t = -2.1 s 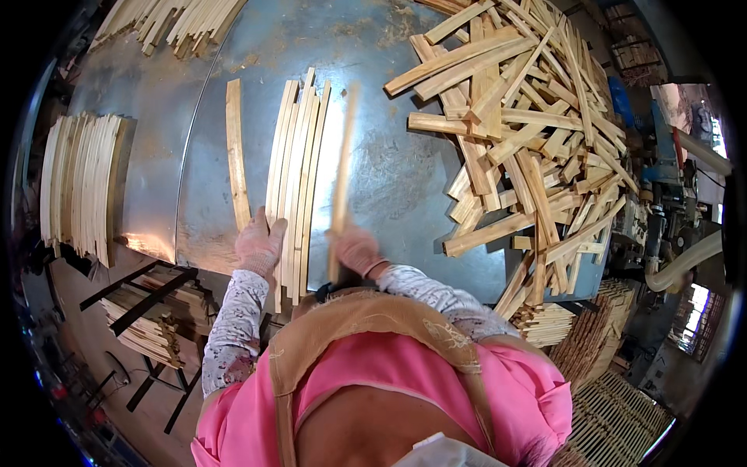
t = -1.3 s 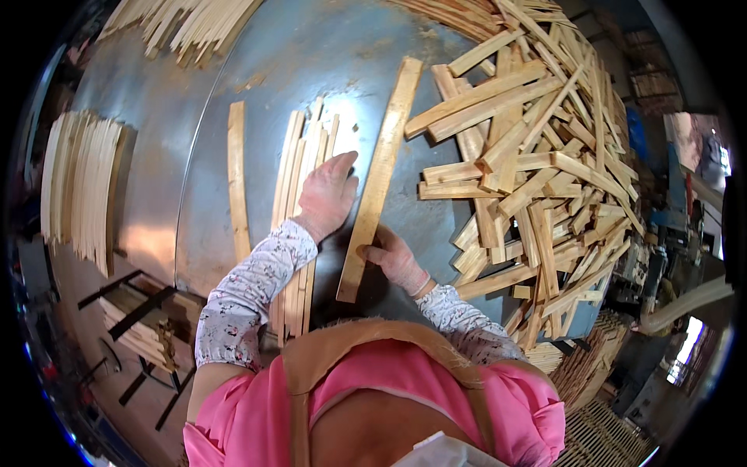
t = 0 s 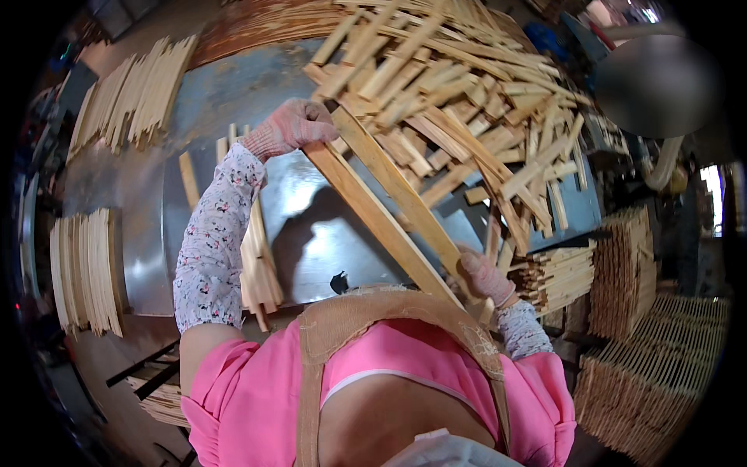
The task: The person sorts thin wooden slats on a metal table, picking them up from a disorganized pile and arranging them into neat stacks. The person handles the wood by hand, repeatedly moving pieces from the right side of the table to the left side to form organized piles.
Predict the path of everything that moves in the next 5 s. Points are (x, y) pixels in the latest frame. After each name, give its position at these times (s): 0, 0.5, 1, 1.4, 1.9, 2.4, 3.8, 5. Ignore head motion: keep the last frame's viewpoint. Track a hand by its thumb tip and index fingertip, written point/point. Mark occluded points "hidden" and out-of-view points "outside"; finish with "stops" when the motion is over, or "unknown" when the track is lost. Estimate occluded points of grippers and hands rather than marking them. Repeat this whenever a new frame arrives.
wooden slat: (379, 222) (510, 238) (576, 270) hidden hidden hidden hidden hidden
wooden slat: (399, 189) (520, 232) (580, 275) hidden hidden hidden hidden hidden
wooden slat: hidden hidden (529, 172) (529, 172) (529, 172) (324, 198) (272, 206) hidden
wooden slat: hidden hidden hidden hidden (341, 99) (344, 165) (266, 201) hidden
left hand: (332, 135)/(324, 136) (540, 143)/(525, 127) (511, 245)/(512, 223) (464, 231)/(457, 214) (348, 137)/(343, 109) (345, 275)/(330, 243) (284, 270)/(245, 255) (504, 249)/(516, 227)
right hand: (460, 255)/(447, 246) (520, 307)/(512, 293) (562, 278)/(564, 286) (565, 263)/(561, 271) (532, 200)/(535, 184) (338, 208)/(331, 209) (250, 164)/(248, 143) (579, 289)/(572, 297)

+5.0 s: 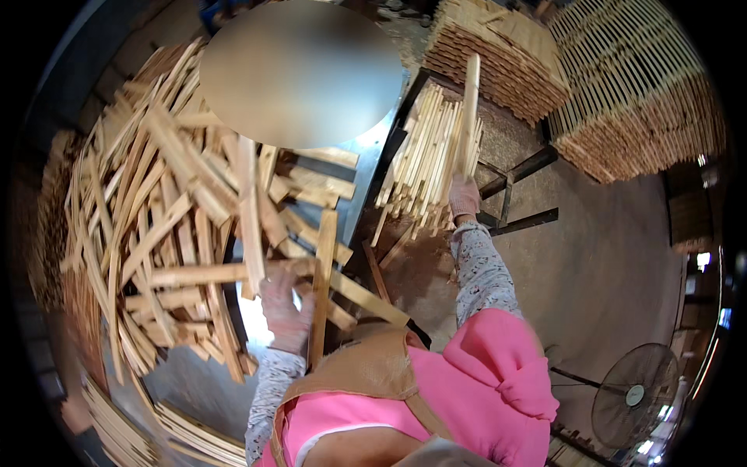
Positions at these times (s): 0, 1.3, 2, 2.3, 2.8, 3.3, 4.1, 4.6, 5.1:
wooden slat: (322, 280) (249, 227) (231, 416) (191, 425) outside outside hidden hidden hidden
wooden slat: (362, 297) (321, 262) (237, 259) (225, 245) (169, 396) (189, 460) outside stops
wooden slat: hidden hidden (314, 282) (314, 282) (181, 359) (214, 393) (225, 433) (197, 431) (197, 431)
wooden slat: hidden hidden hidden hidden hidden hidden (232, 300) (165, 394) (220, 455)
left hand: (311, 295)/(292, 270) (262, 295)/(242, 279) (275, 451)/(280, 443) (247, 424)/(239, 431) (231, 424)/(222, 423) (210, 451)/(204, 448) (218, 423)/(205, 424) (197, 415)/(200, 415) outside
right hand: (454, 166)/(460, 174) (372, 296)/(375, 273) (312, 293)/(324, 265) (288, 273)/(298, 251) (234, 392)/(217, 361) (241, 410)/(237, 403) (286, 334)/(280, 308) (166, 260)/(167, 238) (249, 382)/(239, 364)

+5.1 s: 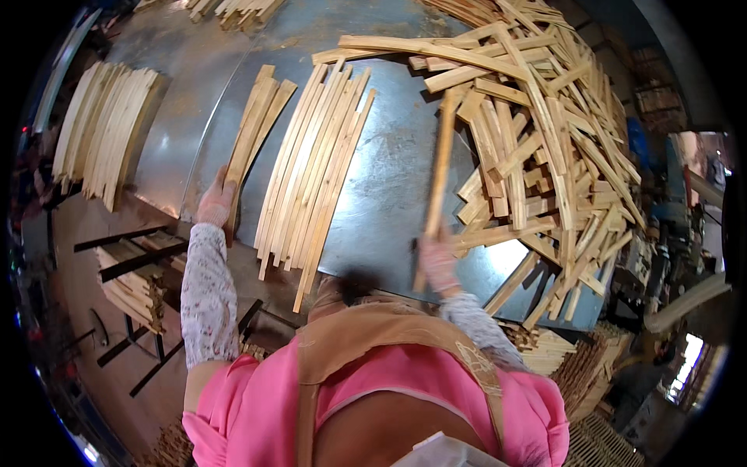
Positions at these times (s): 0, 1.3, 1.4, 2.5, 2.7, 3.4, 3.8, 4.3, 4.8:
wooden slat: (246, 140) hidden hidden (222, 167) (222, 167) (222, 167) (222, 167) hidden hidden
wooden slat: (438, 187) (353, 159) (353, 159) hidden hidden hidden hidden hidden hidden
wooden slat: (379, 54) (401, 23) (399, 17) (334, 186) (355, 165) hidden hidden hidden hidden
wooden slat: (434, 50) (457, 60) (461, 57) (443, 7) outside stops
wooden slat: hidden (442, 112) (442, 112) (442, 112) (442, 112) (453, 93) (419, 55) outside outside
wooden slat: hidden hidden hidden hidden hidden hidden (476, 70) (476, 70) (478, 98)
wooden slat: hidden hidden hidden hidden hidden hidden hidden (454, 62) (480, 72)
left hand: (232, 185)/(223, 169) (359, 42)/(350, 38) (354, 40)/(346, 38) (293, 207)/(281, 187) (336, 193)/(327, 171) (415, 141)/(396, 123) (411, 73)/(411, 63) outside (482, 88)/(464, 78)
right hand: (420, 235)/(431, 220) (500, 105)/(510, 94) (502, 104)/(509, 94) (453, 3)/(450, 13) (497, 28)/(505, 28) (487, 160)/(494, 144) (475, 121)/(487, 106) (470, 85)/(491, 74) (490, 83)/(495, 77)

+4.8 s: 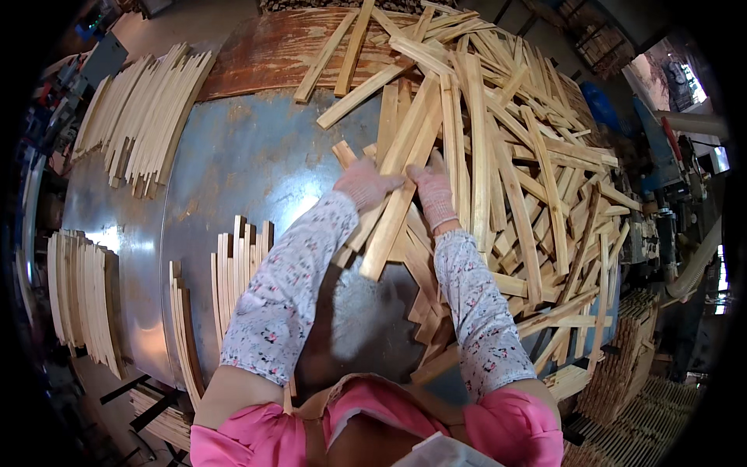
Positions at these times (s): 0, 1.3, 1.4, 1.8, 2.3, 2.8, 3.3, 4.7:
wooden slat: (400, 193) (376, 233) (376, 233) (376, 233) (356, 214) (348, 173) (335, 300) (237, 319)
wooden slat: (391, 163) (289, 341) hidden hidden hidden hidden hidden hidden
bunch of wooden slats: hidden (412, 237) (415, 237) (412, 224) (387, 203) (377, 192) (364, 297) (365, 334)
left hand: (399, 181)/(379, 171) (336, 283)/(308, 249) (344, 226)/(322, 192) (352, 221)/(337, 200) (338, 311)/(313, 263) (360, 195)/(354, 191) (349, 338)/(345, 327) (256, 385)/(228, 366)
right hand: (409, 167)/(414, 150) (412, 284)/(431, 257) (418, 292)/(433, 264) (411, 262)/(413, 239) (378, 211)/(385, 199) (377, 198)/(370, 209) (357, 334)/(361, 313) (353, 343)/(353, 341)

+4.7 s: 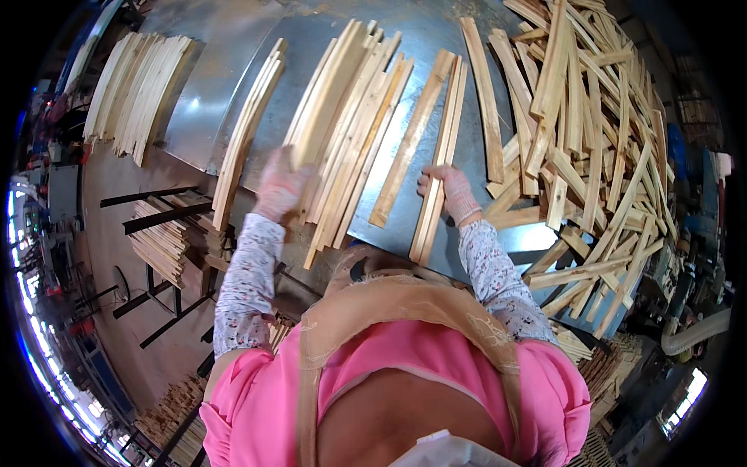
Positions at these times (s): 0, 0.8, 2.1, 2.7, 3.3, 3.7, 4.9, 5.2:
wooden slat: (324, 99) (257, 133) (257, 133) hidden hidden hidden hidden hidden
bunch of wooden slats: (441, 161) (433, 148) (421, 94) (551, 361) (573, 346) hidden hidden hidden
wooden slat: (483, 99) (483, 99) (483, 99) (491, 103) (478, 150) (384, 141) (528, 222) (528, 222)
wooden slat: hidden hidden hidden (580, 272) (580, 272) (578, 273) (566, 214) (575, 217)
wooden slat: hidden hidden hidden hidden hidden hidden (586, 256) (564, 230)
left hand: (308, 171)/(283, 149) (387, 173)/(366, 141) (438, 168)/(430, 156) (474, 131)/(458, 112) (434, 183)/(417, 179) (340, 195)/(322, 164) (533, 271)/(527, 246) (525, 254)/(530, 235)
right hand: (426, 167)/(424, 167) (437, 162)/(433, 160) (419, 214)/(431, 181) (540, 359)/(534, 356) (579, 337)/(579, 340) (568, 262)/(563, 265) (538, 304)/(546, 298) (556, 286)/(566, 291)

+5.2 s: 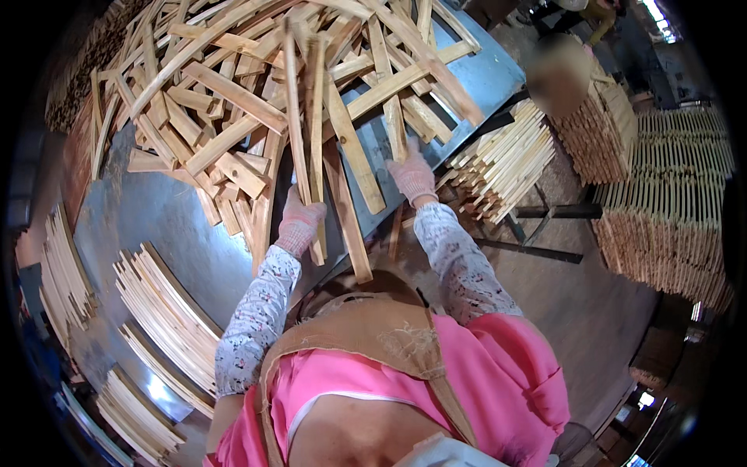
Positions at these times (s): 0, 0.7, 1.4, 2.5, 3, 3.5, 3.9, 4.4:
wooden slat: (296, 128) (237, 139) outside hidden hidden hidden hidden hidden
wooden slat: (316, 140) (279, 154) outside hidden hidden hidden hidden hidden
wooden slat: hidden hidden hidden (183, 212) (193, 314) (197, 301) (197, 301) hidden
wooden slat: hidden hidden hidden hidden (255, 139) (188, 240) (199, 292) (183, 322)
wooden slat: hidden hidden hidden (165, 110) (165, 110) (165, 110) (124, 142) (153, 213)
left hand: (320, 204)/(308, 186) (283, 223)/(294, 211) (214, 239)/(211, 231) (207, 203)/(212, 201) (203, 309)/(196, 310) (217, 275)/(217, 268) (246, 327)/(219, 326) (170, 303)/(144, 303)
right hand: (389, 163)/(409, 145) (333, 262)/(339, 233) outside (227, 216)/(212, 200) (241, 128)/(255, 89) (185, 239)/(172, 225) (178, 139)/(175, 114) (188, 141)/(172, 131)

